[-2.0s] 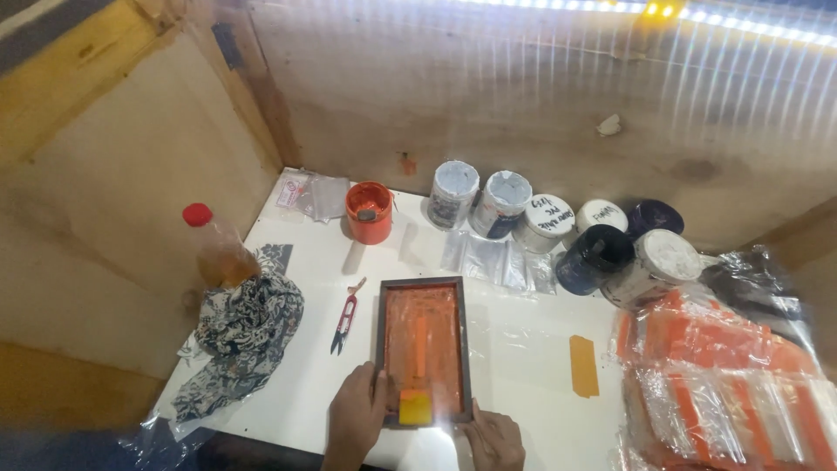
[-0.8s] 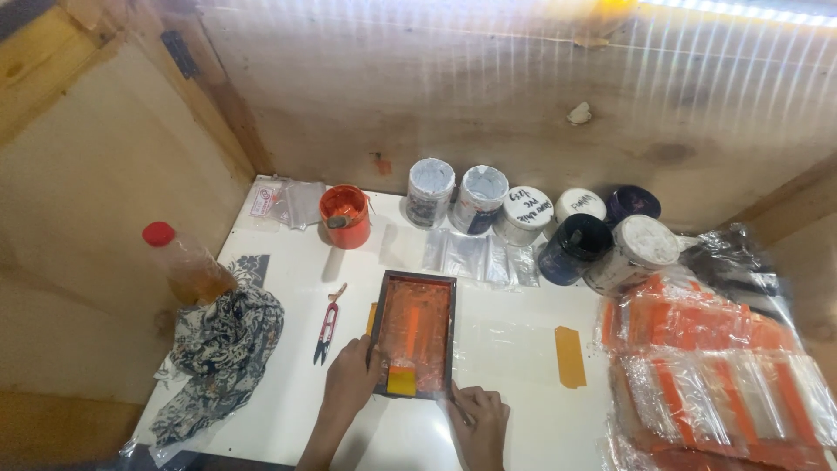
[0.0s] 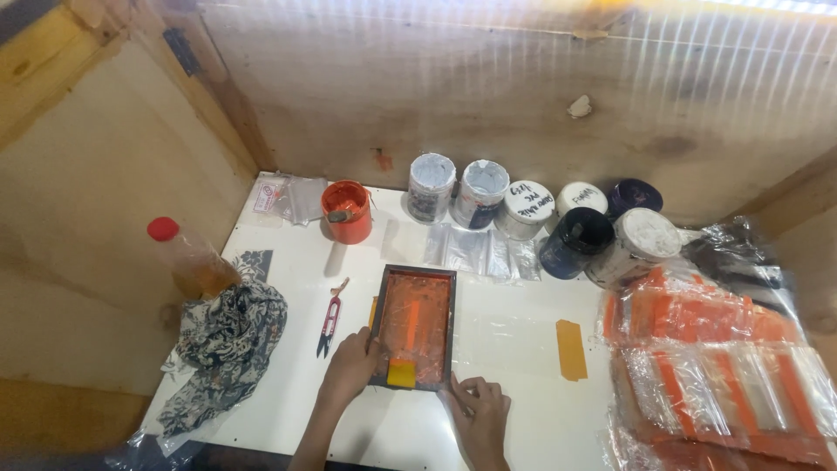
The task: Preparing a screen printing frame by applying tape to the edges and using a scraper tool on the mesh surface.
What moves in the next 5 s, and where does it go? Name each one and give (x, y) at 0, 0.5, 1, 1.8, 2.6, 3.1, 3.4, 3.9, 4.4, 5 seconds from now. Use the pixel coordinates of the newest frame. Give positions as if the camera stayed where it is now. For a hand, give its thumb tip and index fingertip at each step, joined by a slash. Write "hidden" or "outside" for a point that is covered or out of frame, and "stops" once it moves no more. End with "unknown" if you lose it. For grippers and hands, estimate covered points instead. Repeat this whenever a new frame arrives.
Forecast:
small yellow scraper: (402, 374) (402, 374) (382, 360) (386, 341) (380, 339) (395, 349) (397, 318) (398, 335) (397, 314) (386, 367)
left hand: (375, 338)/(375, 355) (374, 393)/(374, 301) (373, 394)/(383, 306) (373, 396)/(382, 312) (373, 395)/(378, 319) (367, 365)/(376, 328) (373, 360)/(375, 339) (364, 354)/(379, 333) (369, 361)/(376, 349) (373, 383)/(378, 313)
right hand: (442, 396)/(446, 377) (407, 397)/(417, 372) (401, 364)/(404, 368) (409, 354)/(407, 342) (404, 354)/(400, 346) (411, 366)/(414, 349) (420, 322)/(417, 312) (418, 341)/(416, 332) (408, 324)/(409, 317) (426, 376)/(404, 359)

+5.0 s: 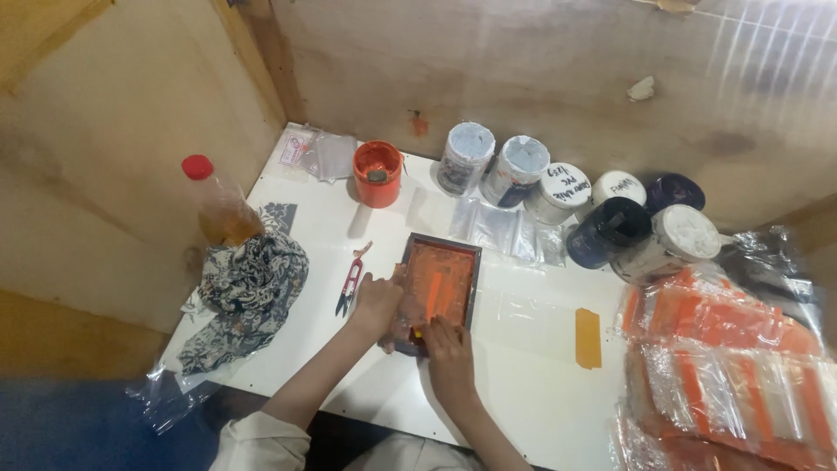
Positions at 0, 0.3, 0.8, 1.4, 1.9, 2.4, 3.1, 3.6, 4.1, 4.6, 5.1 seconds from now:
small yellow scraper: (420, 332) (440, 275) (426, 327) (438, 296) (447, 266) (423, 303) (437, 285) (434, 304) (443, 285) (436, 290) (441, 268)
left hand: (387, 348)/(397, 281) (390, 359)/(400, 284) (390, 358)/(400, 288) (395, 320)/(405, 314) (386, 326)/(399, 312) (390, 339)/(401, 293) (386, 355)/(397, 295) (388, 357)/(395, 298) (373, 324)/(393, 298) (388, 356)/(391, 305) (389, 356)/(389, 305)
right hand: (441, 347)/(423, 328) (446, 280)/(437, 275) (441, 340)/(433, 325) (436, 310)/(433, 301) (456, 275)/(447, 266) (430, 321)/(424, 304) (446, 291)/(440, 279) (437, 317)/(433, 313) (441, 301)/(442, 283) (432, 309)/(428, 293) (459, 285)/(443, 267)

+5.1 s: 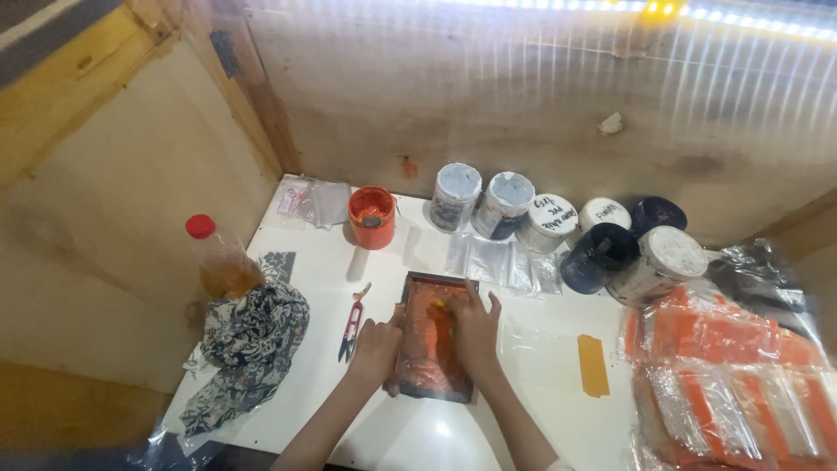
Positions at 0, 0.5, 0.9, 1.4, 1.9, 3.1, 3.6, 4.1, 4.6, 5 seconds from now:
small yellow scraper: (442, 304) (419, 320) (421, 361) (434, 327) (432, 304) (437, 315) (447, 298) (419, 323) (425, 364) (441, 311)
left hand: (396, 399)/(393, 345) (393, 401)/(399, 336) (389, 399)/(397, 340) (392, 371)/(401, 342) (389, 361)/(394, 351) (392, 370)/(397, 358) (393, 363)/(399, 357) (390, 374)/(396, 350) (391, 386)/(396, 341) (389, 366)/(394, 349)
right hand: (461, 320)/(444, 303) (425, 335)/(419, 324) (428, 368)/(422, 355) (433, 330)/(430, 323) (444, 299)/(434, 299) (447, 321)/(440, 315) (453, 309)/(451, 305) (419, 330)/(424, 326) (424, 374)/(430, 366) (450, 313)/(443, 307)

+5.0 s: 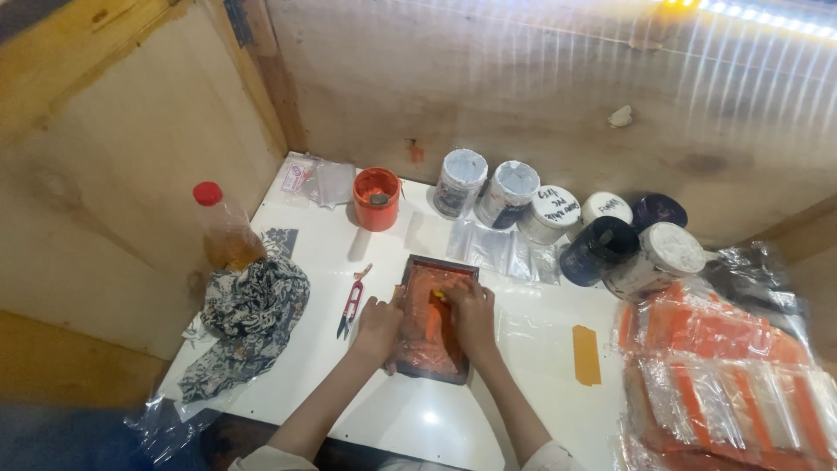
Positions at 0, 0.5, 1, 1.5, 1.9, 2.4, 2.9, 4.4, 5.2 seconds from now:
small yellow scraper: (439, 296) (442, 281) (433, 299) (423, 342) (446, 291) (431, 338) (430, 332) (436, 357) (447, 363)
left hand: (386, 346)/(391, 329) (387, 337)/(396, 328) (386, 332)/(399, 327) (401, 344)/(402, 321) (390, 375)/(406, 310) (388, 377)/(400, 321) (389, 337)/(400, 334) (383, 373)/(402, 294) (404, 308)/(398, 305)
right hand: (449, 298)/(441, 292) (453, 288)/(443, 280) (435, 310)/(432, 303) (421, 354)/(423, 352) (449, 295)/(444, 289) (448, 368)/(433, 348) (424, 349)/(423, 341) (434, 374)/(420, 366) (491, 360)/(488, 349)

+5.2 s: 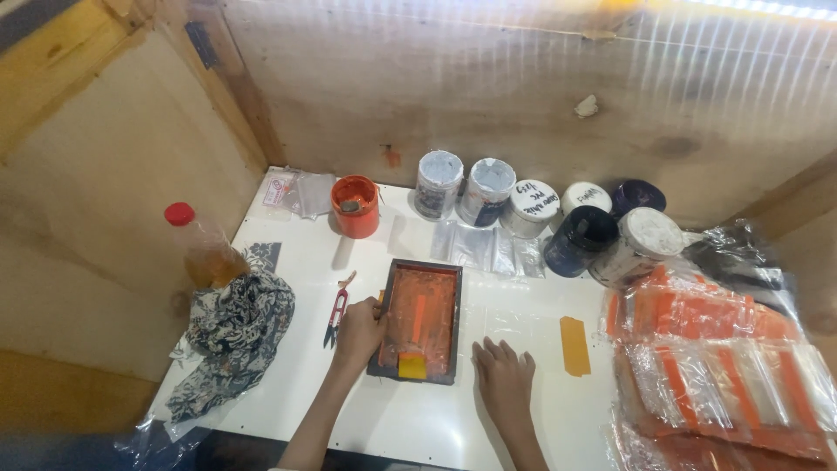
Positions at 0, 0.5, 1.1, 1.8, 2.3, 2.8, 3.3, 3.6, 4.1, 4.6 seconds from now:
black screen printing frame with orange mesh: (418, 321) (418, 320) (417, 321) (416, 321) (416, 320) (436, 329) (481, 359) (467, 344) (466, 337) (470, 332)
left hand: (389, 315)/(383, 311) (384, 316)/(383, 313) (384, 315)/(382, 312) (385, 314)/(382, 312) (383, 314)/(382, 312) (394, 323)/(395, 321) (462, 350)/(448, 350) (433, 336)/(431, 344) (428, 330)/(429, 340) (403, 312)/(401, 307)
right hand: (479, 359)/(476, 349) (481, 360)/(476, 352) (481, 360)/(476, 351) (481, 359)/(476, 353) (479, 359)/(475, 351) (495, 365)/(494, 342) (489, 437)/(522, 384) (475, 418)/(494, 383) (475, 401)/(487, 393) (481, 398)/(495, 386)

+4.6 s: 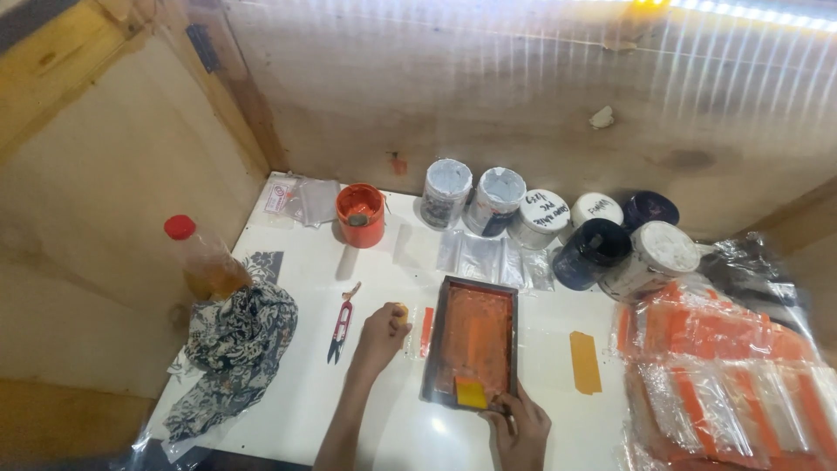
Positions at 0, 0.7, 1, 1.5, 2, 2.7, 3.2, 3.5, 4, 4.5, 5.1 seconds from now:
small yellow scraper: (471, 392) (471, 392) (471, 392) (471, 392) (471, 392) (461, 377) (469, 303) (469, 359) (467, 318) (477, 329) (464, 356)
left hand: (406, 325)/(404, 318) (409, 328)/(402, 318) (409, 328)/(402, 318) (409, 328)/(404, 318) (409, 318)/(401, 313) (418, 382)/(443, 317) (415, 385)/(443, 313) (417, 383)/(442, 314) (410, 387)/(442, 313) (419, 384)/(443, 310) (417, 383)/(442, 309)
right hand: (485, 413)/(500, 400) (485, 410)/(498, 398) (484, 411)/(497, 398) (485, 412)/(497, 398) (480, 413)/(502, 387) (471, 398)/(455, 377) (473, 317)/(468, 309) (467, 372)/(465, 361) (469, 318)/(469, 312) (480, 325)/(473, 317) (474, 377)/(468, 364)

